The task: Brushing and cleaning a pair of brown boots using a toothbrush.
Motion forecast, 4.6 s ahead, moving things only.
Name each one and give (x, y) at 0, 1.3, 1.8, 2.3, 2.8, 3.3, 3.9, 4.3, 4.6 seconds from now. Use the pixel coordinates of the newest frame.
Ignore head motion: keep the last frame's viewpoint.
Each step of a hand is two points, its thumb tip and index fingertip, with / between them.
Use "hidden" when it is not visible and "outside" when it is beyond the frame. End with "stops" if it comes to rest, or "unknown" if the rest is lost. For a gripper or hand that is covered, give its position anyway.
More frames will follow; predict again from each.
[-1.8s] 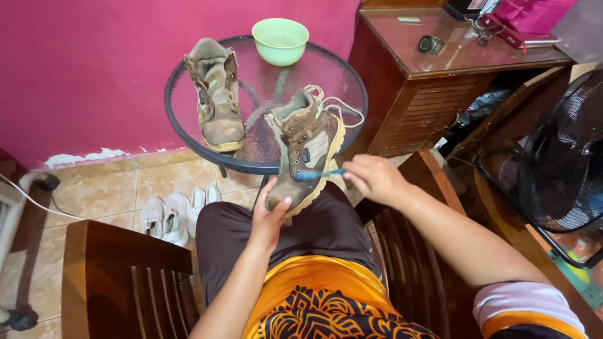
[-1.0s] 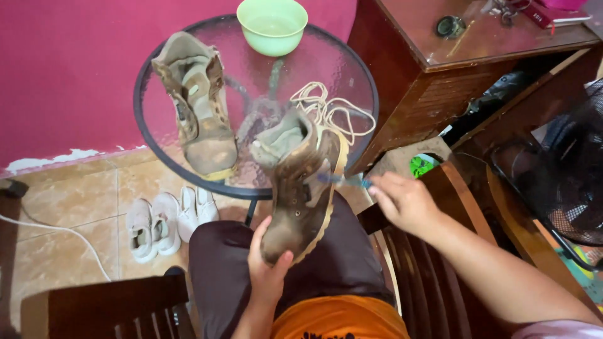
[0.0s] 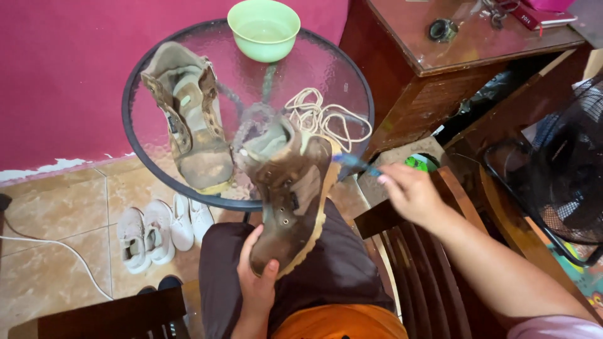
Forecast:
brown boot with tan sole: (288, 194) (286, 175) stops
blue toothbrush: (360, 166) (343, 148) (347, 145) (342, 145) (337, 147) (333, 152) (334, 154) (328, 161) (315, 184)
left hand: (274, 257)/(261, 228) (272, 220)/(259, 201) stops
right hand: (381, 176)/(373, 177) (358, 163)/(355, 158) (360, 159)/(358, 156) (356, 159)/(353, 154) (353, 161)/(349, 156) (351, 169)/(347, 162) (352, 170)/(348, 162) (345, 173)/(342, 168) (336, 188)/(335, 186)

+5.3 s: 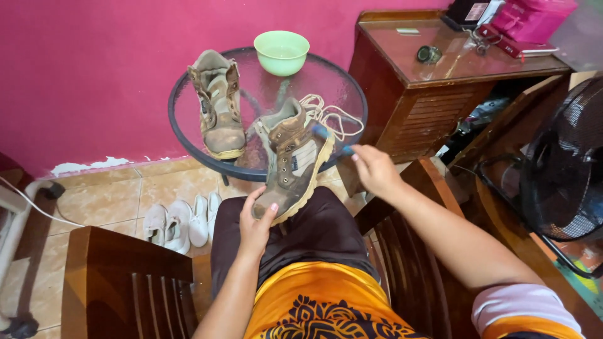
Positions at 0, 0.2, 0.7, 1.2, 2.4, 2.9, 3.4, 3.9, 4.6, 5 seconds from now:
brown boot with tan sole: (292, 159) (294, 161) (294, 160) (294, 160) (304, 164) (302, 164) (305, 166) (302, 163) stops
blue toothbrush: (336, 142) (328, 159) (348, 135) (359, 127) (319, 152) (327, 146) (332, 140) (338, 133) (329, 146) (361, 122)
left hand: (278, 204)/(265, 186) (277, 203)/(264, 185) (273, 204)/(263, 185) (276, 203)/(265, 184) (296, 211)/(276, 187) (295, 210)/(274, 186) (300, 213)/(278, 187) (294, 210)/(275, 187) stops
right hand: (353, 156)/(348, 149) (350, 167)/(341, 159) (364, 150)/(357, 145) (371, 146)/(366, 139) (343, 165)/(336, 155) (349, 158)/(345, 150) (350, 157)/(345, 150) (353, 153)/(348, 143) (349, 163)/(342, 154) (372, 142)/(367, 133)

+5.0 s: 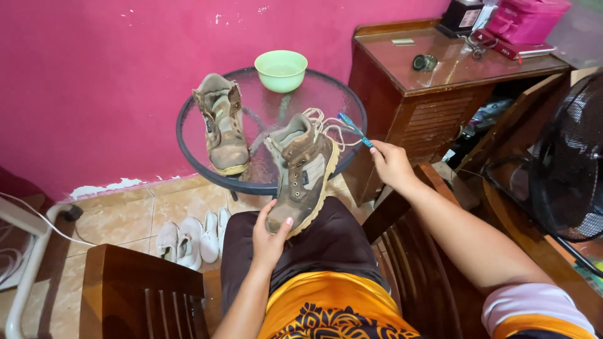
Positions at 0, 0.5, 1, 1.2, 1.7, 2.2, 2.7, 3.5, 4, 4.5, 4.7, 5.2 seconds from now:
blue toothbrush: (358, 132) (351, 135) (347, 138) (338, 150) (338, 145) (343, 147) (352, 141) (317, 201) (316, 206) (318, 204) (351, 144) (350, 145)
right hand: (371, 150)/(365, 143) (365, 153)/(359, 145) (363, 156)/(355, 150) (353, 161)/(345, 154) (352, 162)/(346, 156) (357, 161)/(351, 156) (365, 157)/(361, 153) (341, 199)/(335, 194) (339, 201)/(332, 197) (341, 201)/(336, 198) (367, 158)/(365, 153) (364, 161)/(360, 156)

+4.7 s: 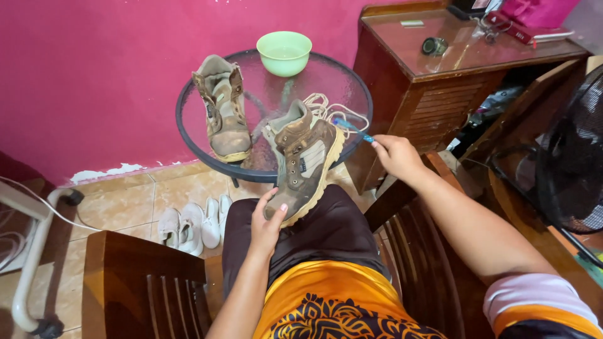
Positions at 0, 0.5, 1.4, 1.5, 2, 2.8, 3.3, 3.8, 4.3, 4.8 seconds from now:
blue toothbrush: (356, 131) (355, 132) (321, 194) (341, 152) (337, 161) (328, 165) (335, 160) (348, 138) (359, 126) (354, 128)
right hand: (373, 146)/(370, 140) (369, 148)/(365, 144) (343, 189)/(335, 185) (359, 159)/(353, 155) (356, 165)/(356, 163) (352, 174)/(349, 168) (353, 166)/(350, 160) (366, 153)/(361, 146) (373, 143)/(369, 137) (370, 145)/(365, 140)

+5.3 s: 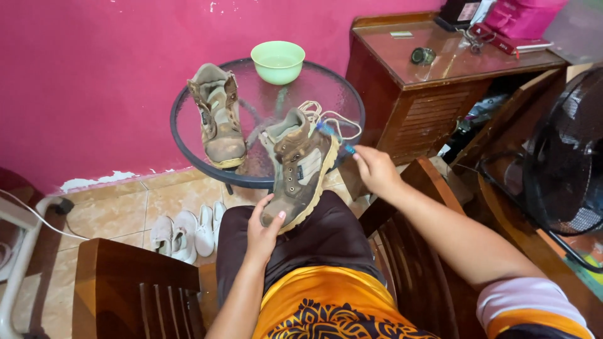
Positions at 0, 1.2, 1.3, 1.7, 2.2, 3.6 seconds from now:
blue toothbrush: (338, 139) (308, 191) (311, 177) (314, 187) (334, 155) (320, 151)
right hand: (354, 156)/(349, 148) (335, 192)/(330, 185) (344, 182)/(338, 176) (340, 186)/(332, 184) (358, 163)/(354, 157) (346, 165)/(338, 150)

